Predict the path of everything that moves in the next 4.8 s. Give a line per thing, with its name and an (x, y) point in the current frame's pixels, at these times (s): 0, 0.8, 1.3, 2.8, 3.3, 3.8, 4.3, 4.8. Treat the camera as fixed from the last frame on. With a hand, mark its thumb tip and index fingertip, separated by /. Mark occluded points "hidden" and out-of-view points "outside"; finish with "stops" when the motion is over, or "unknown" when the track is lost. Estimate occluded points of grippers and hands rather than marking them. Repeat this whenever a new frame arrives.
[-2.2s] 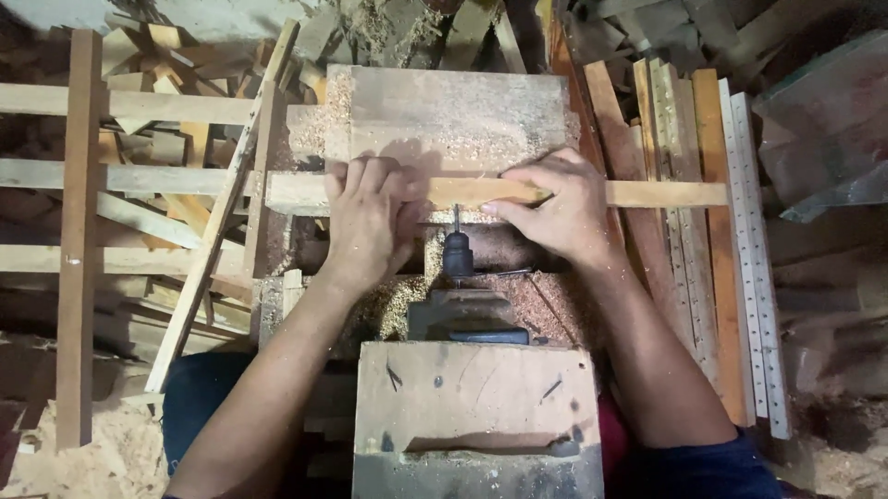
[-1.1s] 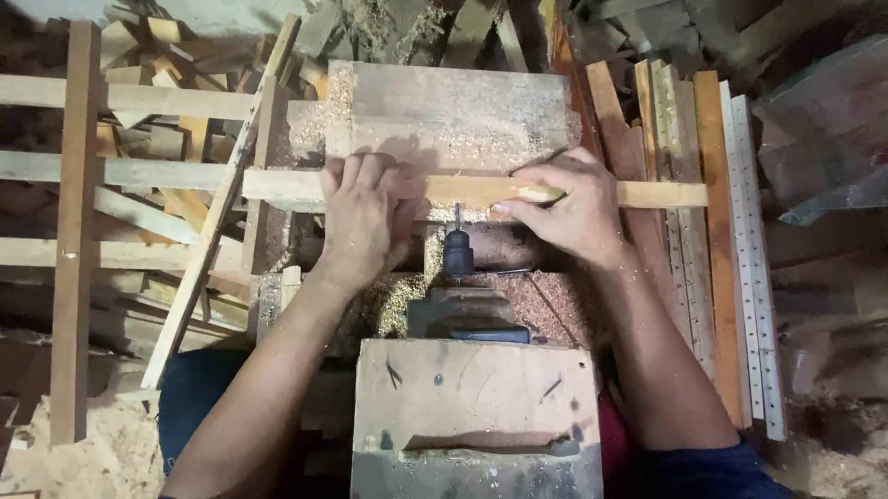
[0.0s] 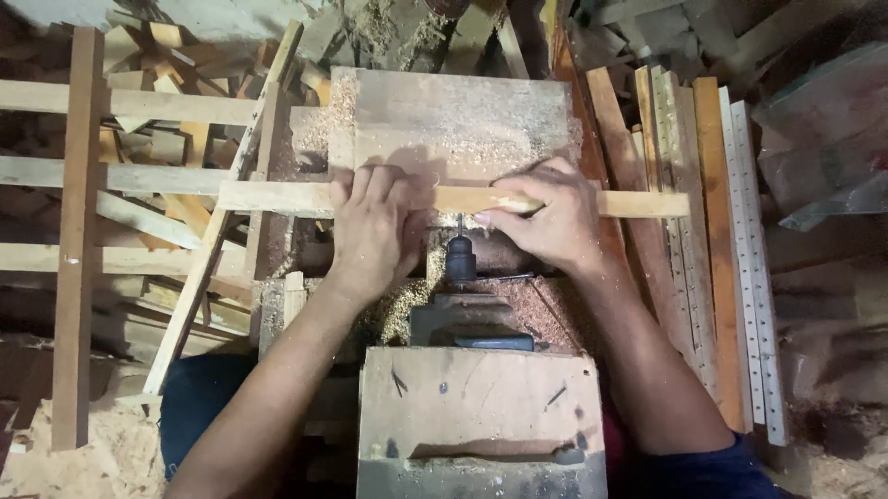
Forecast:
pale wooden strip: (455, 200) (431, 195) (422, 189) (385, 193) (382, 196) (354, 189) (349, 199) (328, 187)
left hand: (427, 212)/(414, 191) (391, 221)/(391, 190) (416, 217)/(416, 187) (422, 214)/(412, 184) (419, 219)/(413, 186) (417, 212)/(411, 188) (420, 218)/(415, 192) (427, 211)/(417, 185)
right hand: (484, 215)/(495, 193) (514, 214)/(529, 182) (507, 209)/(521, 182) (504, 215)/(516, 188) (498, 216)/(513, 191) (511, 216)/(525, 187) (509, 221)/(522, 192) (490, 211)/(503, 184)

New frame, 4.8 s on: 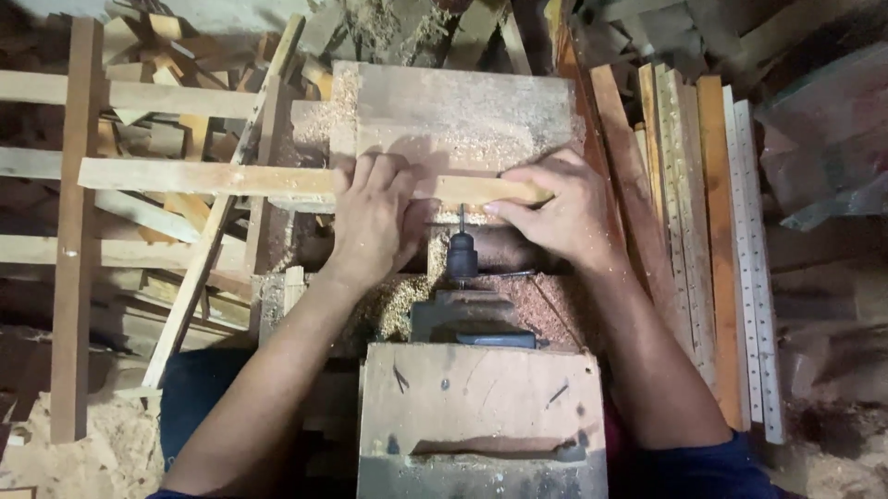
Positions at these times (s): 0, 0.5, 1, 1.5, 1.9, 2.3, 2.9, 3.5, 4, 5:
pale wooden strip: (330, 182) (326, 184) (307, 186) (290, 178) (282, 181) (278, 182) (263, 181) (238, 181) (240, 187) (213, 180)
left hand: (429, 206)/(419, 180) (421, 204)/(421, 178) (434, 208)/(424, 177) (440, 203)/(430, 173) (432, 204)/(425, 179) (414, 209)/(422, 176) (430, 202)/(420, 183) (403, 208)/(415, 177) (423, 213)/(424, 185) (424, 208)/(419, 184)
right hand: (493, 207)/(506, 180) (498, 205)/(508, 176) (502, 212)/(512, 181) (488, 205)/(497, 178) (483, 206)/(493, 179) (487, 199)/(494, 165) (489, 201)/(493, 178) (493, 204)/(491, 176) (490, 211)/(492, 184) (477, 206)/(476, 176)

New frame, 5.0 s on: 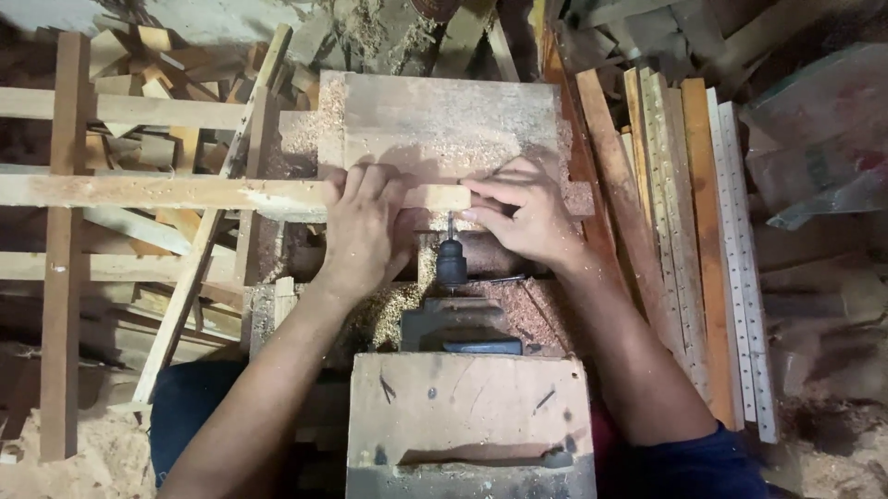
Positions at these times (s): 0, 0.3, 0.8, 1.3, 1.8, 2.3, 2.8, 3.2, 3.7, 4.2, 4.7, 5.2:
pale wooden strip: (201, 193) (199, 198) (201, 200) (333, 185) (685, 198) (722, 235) (690, 239) stops
brown wooden strip with a white edge: (64, 244) (64, 244) (64, 244) (64, 244) (64, 244) (64, 244) (64, 244) (38, 255) (160, 267) (498, 208) outside (570, 210)
left hand: (413, 217)/(407, 193) (405, 223)/(410, 195) (409, 216)/(409, 191) (349, 204)/(358, 172) (627, 237)/(658, 213) (696, 253)/(703, 215) (128, 243)/(109, 208) (76, 354)/(50, 356) (97, 371)/(68, 354) (355, 236)/(367, 215) (383, 172)/(359, 101) (330, 190)/(308, 151)
right hand: (466, 213)/(464, 184) (468, 218)/(464, 190) (472, 205)/(468, 177) (526, 251)/(539, 185) (697, 326)/(719, 309) (727, 334)/(752, 323) (458, 271)/(438, 222) (184, 311)/(153, 267) (238, 273)/(207, 231) (519, 205)/(528, 169) outside (521, 205)/(509, 177)

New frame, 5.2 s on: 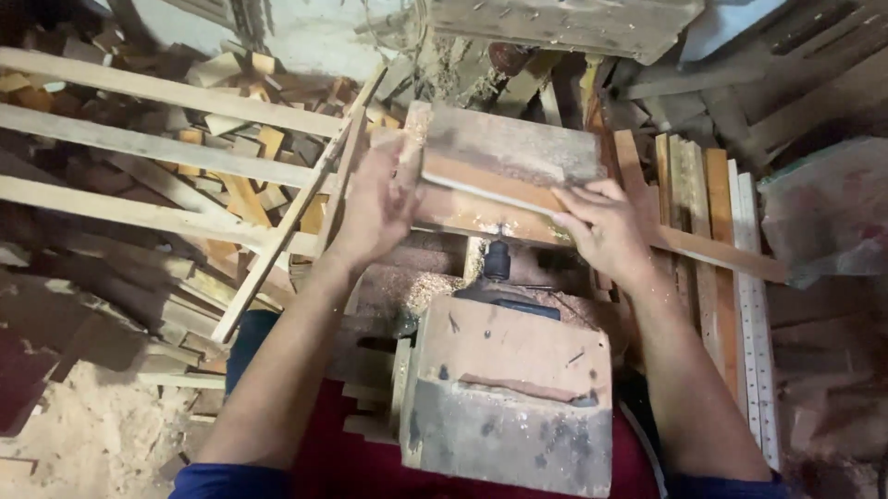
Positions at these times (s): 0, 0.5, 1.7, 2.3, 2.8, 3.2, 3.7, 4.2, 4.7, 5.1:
brown wooden strip with a white edge: (597, 218) (622, 226) (632, 230) (628, 230) (622, 231) (610, 224) (608, 225) (603, 227) (600, 226) (597, 222)
left hand: (411, 180)/(402, 149) (467, 212)/(475, 202) (485, 227)/(492, 214) (468, 226)/(481, 213) (465, 234)/(475, 210) (455, 222)/(459, 206) (458, 225)/(462, 209) (475, 225)/(472, 210) (462, 222)/(468, 202) (461, 226)/(467, 206)
right hand: (556, 216)/(550, 191) (533, 217)/(532, 199) (541, 227)/(548, 208) (529, 219)/(537, 202) (528, 225)/(537, 206) (544, 228)/(556, 205) (540, 226)/(553, 206) (536, 225)/(546, 206) stops

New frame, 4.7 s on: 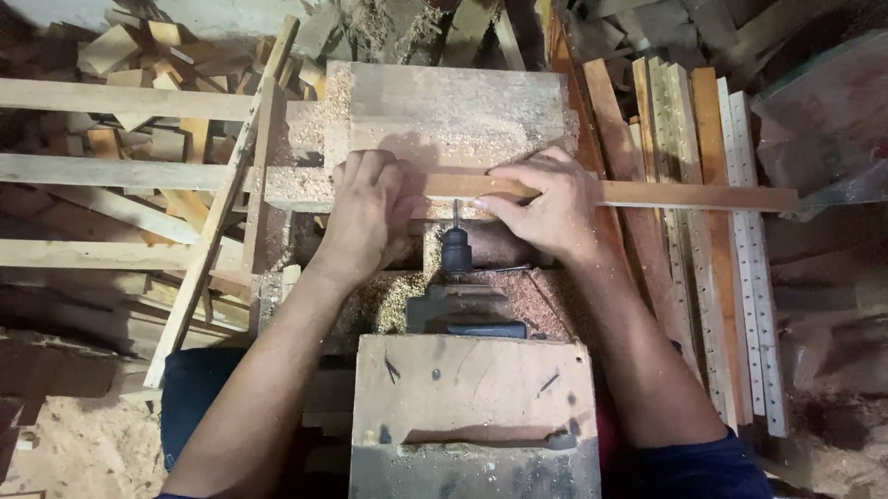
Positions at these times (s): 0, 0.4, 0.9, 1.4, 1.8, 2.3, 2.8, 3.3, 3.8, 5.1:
brown wooden strip with a white edge: (569, 191) (564, 186) (547, 180) (545, 181) (543, 176) (536, 180) (528, 174) (515, 177) (498, 177) (475, 178)
left hand: (404, 206)/(407, 182) (403, 213)/(406, 187) (385, 197)/(380, 173) (394, 200)/(382, 175) (400, 205)/(408, 184) (418, 198)/(402, 175) (405, 193)/(393, 175) (389, 194)/(383, 173) (418, 193)/(409, 172) (414, 199)/(407, 175)
right hand: (483, 202)/(495, 177) (484, 198)/(493, 175) (499, 197)/(515, 168) (499, 199)/(515, 170) (497, 193)/(509, 167) (489, 193)/(501, 168) (486, 190)/(496, 159) (513, 196)/(528, 166) (496, 195)/(509, 166) (516, 200)/(531, 171)

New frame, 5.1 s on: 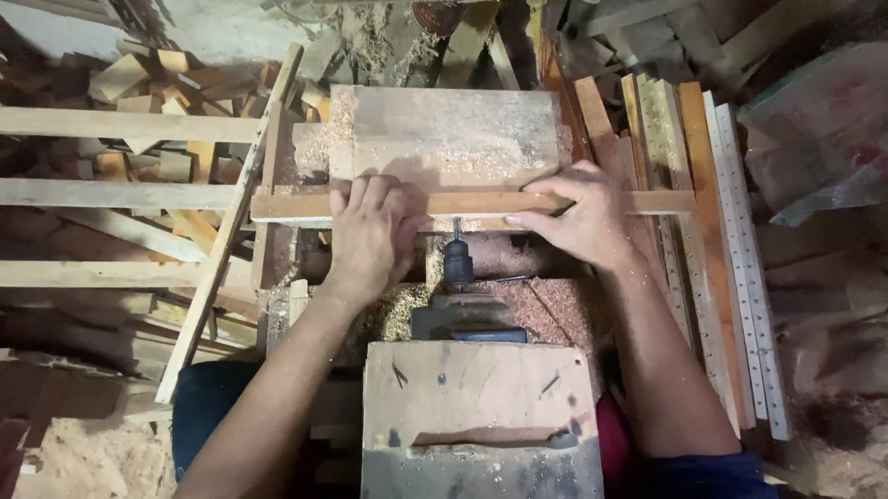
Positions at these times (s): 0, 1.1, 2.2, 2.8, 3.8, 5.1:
brown wooden strip with a white edge: (473, 204) (452, 200) (408, 202) (384, 193) (358, 198) (330, 205)
left hand: (415, 224)/(408, 202) (413, 225)/(409, 208) (420, 219)/(406, 199) (388, 219)/(384, 197) (423, 217)/(415, 197) (415, 222)/(411, 205)
right hand: (514, 223)/(527, 196) (498, 218)/(506, 194) (497, 217)/(508, 192) (507, 210)/(519, 181) (489, 216)/(502, 190) (501, 221)/(510, 194)

